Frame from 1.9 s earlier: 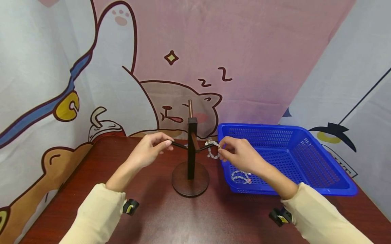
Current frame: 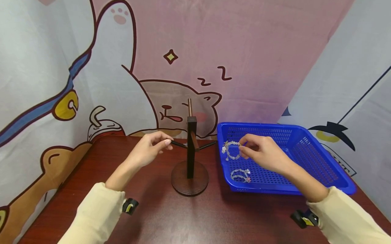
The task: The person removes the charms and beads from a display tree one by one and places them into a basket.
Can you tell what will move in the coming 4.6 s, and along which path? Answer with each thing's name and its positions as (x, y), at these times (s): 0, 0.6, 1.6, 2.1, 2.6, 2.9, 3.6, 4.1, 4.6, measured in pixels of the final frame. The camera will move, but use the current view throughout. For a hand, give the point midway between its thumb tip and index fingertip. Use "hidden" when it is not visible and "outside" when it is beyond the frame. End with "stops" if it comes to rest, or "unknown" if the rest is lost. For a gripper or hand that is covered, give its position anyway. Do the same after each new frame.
pale bead bracelet with white flower charm: (232, 150) (248, 159) hidden hidden hidden hidden hidden hidden hidden
right hand: (243, 149) (261, 158) (268, 169) (260, 163) (244, 159) (236, 155) (224, 148) (217, 145) (216, 145)

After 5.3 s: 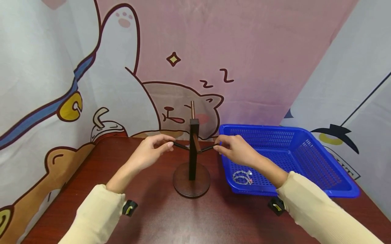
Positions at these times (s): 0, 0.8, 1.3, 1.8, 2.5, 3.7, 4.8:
left hand: (178, 143) (175, 143) (186, 149) (187, 149) (180, 141) (173, 130) (173, 129)
right hand: (219, 148) (219, 151) (217, 155) (217, 157) (215, 163) (206, 170) (217, 144)

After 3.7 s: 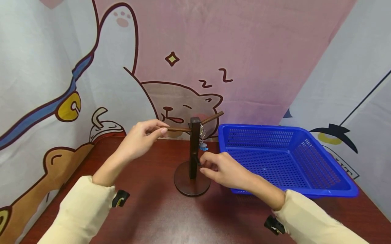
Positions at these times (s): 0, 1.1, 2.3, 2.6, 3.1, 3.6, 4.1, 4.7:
metal keychain with blue charm: (203, 139) (203, 139) (202, 139) (204, 138) (208, 137) (213, 135) (220, 132) (225, 129)
right hand: (205, 170) (216, 144) (212, 140) (214, 140) (218, 138) (223, 135) (230, 131) (237, 128)

